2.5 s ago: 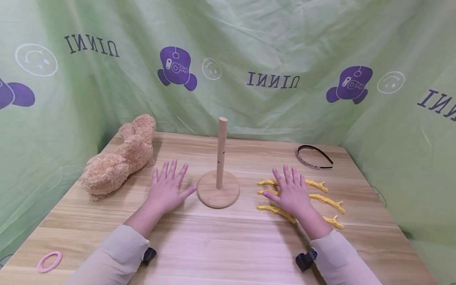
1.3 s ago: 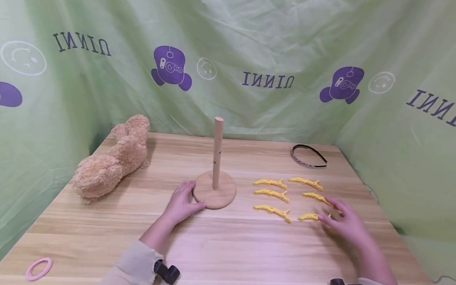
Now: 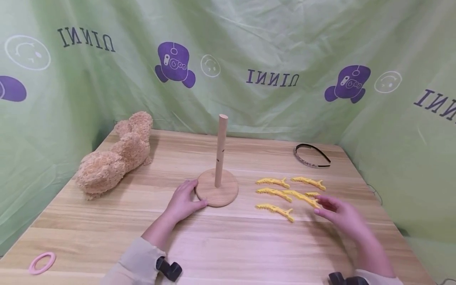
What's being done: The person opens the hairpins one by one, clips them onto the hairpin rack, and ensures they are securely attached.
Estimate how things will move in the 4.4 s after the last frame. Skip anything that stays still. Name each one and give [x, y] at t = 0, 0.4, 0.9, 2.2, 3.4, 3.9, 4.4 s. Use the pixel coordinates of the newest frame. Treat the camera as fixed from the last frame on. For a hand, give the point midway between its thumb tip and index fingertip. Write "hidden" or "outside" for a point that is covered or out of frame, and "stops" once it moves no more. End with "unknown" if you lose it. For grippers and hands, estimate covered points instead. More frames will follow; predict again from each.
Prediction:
yellow alligator hair clip: [302, 197] [267, 179] [235, 175] [221, 175] stops
yellow alligator hair clip: [316, 195] [316, 195] [316, 195] [316, 195] [316, 195] [316, 195] [325, 198]
right hand: [315, 205] [281, 185] [248, 177] [235, 175] [322, 186] [334, 198] [337, 203]

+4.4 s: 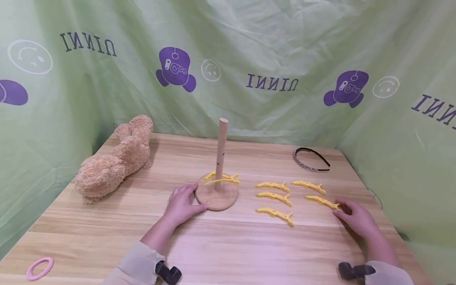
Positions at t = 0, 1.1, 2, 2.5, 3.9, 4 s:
yellow alligator hair clip: [323, 202] [282, 172] [225, 169] [220, 170] stops
right hand: [336, 206] [295, 179] [239, 172] [232, 174] [245, 175] [249, 174]

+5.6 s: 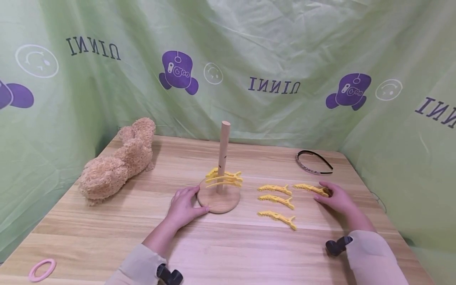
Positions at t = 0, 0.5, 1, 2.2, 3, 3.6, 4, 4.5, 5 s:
yellow alligator hair clip: [311, 188] [311, 189] [307, 180] [243, 164] [224, 168] stops
right hand: [318, 191] [321, 194] [316, 188] [256, 169] [237, 170] [236, 171] [238, 171] [259, 178] [279, 196]

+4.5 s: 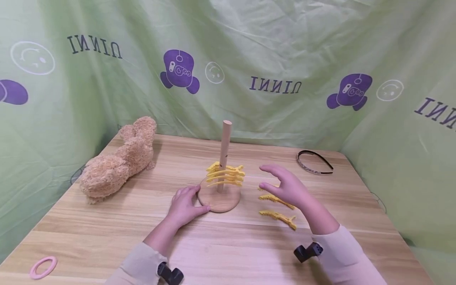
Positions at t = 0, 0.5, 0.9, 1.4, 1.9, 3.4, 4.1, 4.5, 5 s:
yellow alligator hair clip: [278, 216] [278, 216] [278, 216] [278, 216] [277, 216] [250, 162] [227, 160] [224, 162] [225, 164]
right hand: [260, 178] [280, 196] [285, 210] [287, 221] [289, 225] [264, 168] [242, 165] [238, 166] [238, 168]

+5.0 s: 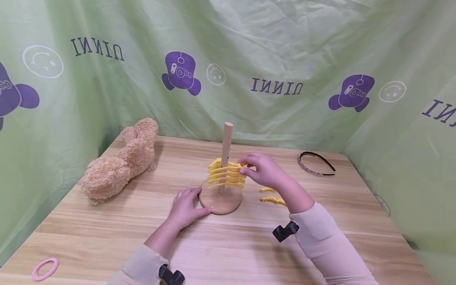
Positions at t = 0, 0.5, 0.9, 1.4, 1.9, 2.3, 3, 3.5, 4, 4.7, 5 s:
yellow alligator hair clip: [276, 200] [276, 200] [276, 200] [276, 200] [276, 200] [278, 201] [280, 196] [274, 177] [257, 158] [229, 155] [227, 157]
right hand: [239, 169] [246, 166] [269, 176] [289, 193] [292, 205] [292, 206] [293, 205] [290, 181] [275, 164] [245, 161] [244, 161]

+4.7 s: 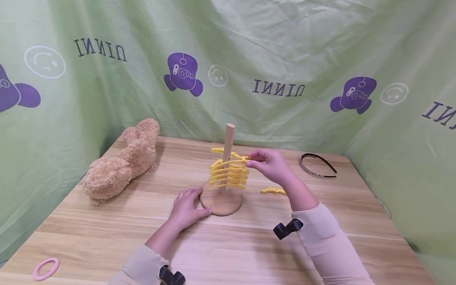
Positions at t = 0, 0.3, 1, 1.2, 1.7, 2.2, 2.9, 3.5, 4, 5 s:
yellow alligator hair clip: [275, 191] [275, 191] [275, 191] [275, 191] [275, 191] [275, 191] [279, 191] [277, 191] [280, 181] [257, 150]
right hand: [247, 162] [245, 162] [245, 160] [251, 160] [274, 173] [286, 185] [290, 193] [289, 195] [292, 186] [275, 154]

